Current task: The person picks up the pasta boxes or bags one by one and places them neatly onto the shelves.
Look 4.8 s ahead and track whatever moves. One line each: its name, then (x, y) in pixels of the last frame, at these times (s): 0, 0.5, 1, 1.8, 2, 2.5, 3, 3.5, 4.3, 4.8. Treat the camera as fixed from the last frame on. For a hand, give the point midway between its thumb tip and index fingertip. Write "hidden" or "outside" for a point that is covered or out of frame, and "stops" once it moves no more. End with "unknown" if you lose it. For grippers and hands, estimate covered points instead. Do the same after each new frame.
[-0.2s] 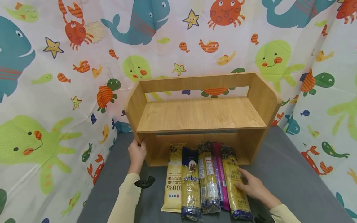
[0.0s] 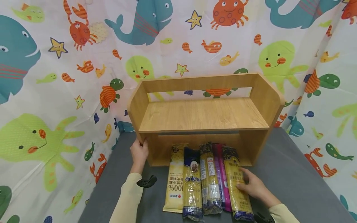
yellow spaghetti bag with navy ends: (236, 183) (236, 183) (239, 186) (212, 187) (203, 176) (190, 133) (182, 121) (182, 121) (177, 120) (160, 117)
right hand: (238, 175) (238, 176) (240, 178) (211, 176) (202, 163) (192, 123) (189, 113) (185, 117) (177, 137) (158, 134)

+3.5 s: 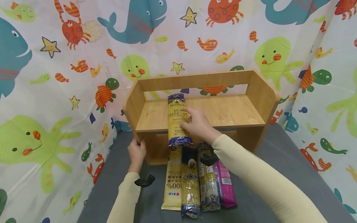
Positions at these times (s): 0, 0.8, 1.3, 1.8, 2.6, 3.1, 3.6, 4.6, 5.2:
yellow spaghetti bag with navy ends: (178, 119) (174, 118) (157, 116) (147, 118) stops
right hand: (182, 116) (174, 136) (155, 133) (144, 135) (170, 144) (218, 143) (230, 166) (219, 172) (221, 174)

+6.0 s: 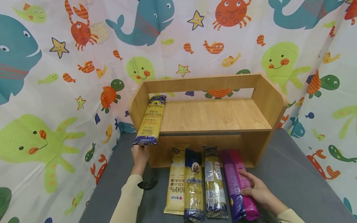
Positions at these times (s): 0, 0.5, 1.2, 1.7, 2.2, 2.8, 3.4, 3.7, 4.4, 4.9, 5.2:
pink and purple pasta bag: (239, 185) (241, 180) (222, 183) (214, 161) (203, 136) (193, 119) (193, 119) (192, 119) (191, 119) (181, 119) (175, 119)
right hand: (239, 179) (240, 174) (227, 180) (217, 151) (206, 130) (199, 115) (203, 117) (201, 126) (192, 132) (182, 133) (176, 134)

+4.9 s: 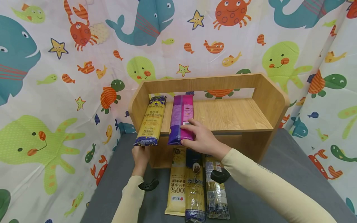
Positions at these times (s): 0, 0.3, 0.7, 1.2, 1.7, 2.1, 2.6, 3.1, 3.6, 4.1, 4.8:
pink and purple pasta bag: (181, 119) (175, 120) stops
right hand: (182, 133) (176, 134) (173, 134) (189, 135) (225, 148) (238, 161) (235, 176) (228, 179) (217, 180) (213, 181) (214, 183)

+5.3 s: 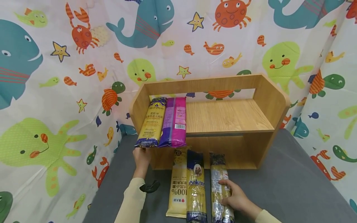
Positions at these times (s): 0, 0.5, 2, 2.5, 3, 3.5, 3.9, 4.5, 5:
clear spaghetti bag with white labels: (221, 189) (238, 195) (232, 174) (221, 150) (211, 132) (208, 122) stops
right hand: (220, 191) (238, 197) (234, 169) (221, 143) (213, 126) (210, 117) (208, 115) (209, 114) (211, 123)

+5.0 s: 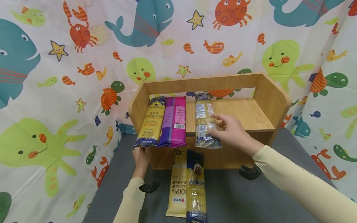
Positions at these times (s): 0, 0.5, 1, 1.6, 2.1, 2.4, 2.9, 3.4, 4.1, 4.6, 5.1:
clear spaghetti bag with white labels: (206, 120) (206, 121) (202, 120) (196, 120) stops
right hand: (210, 123) (210, 130) (205, 130) (199, 130) (198, 130) (198, 130) (225, 133) (233, 157) (212, 178) (203, 180) (198, 182)

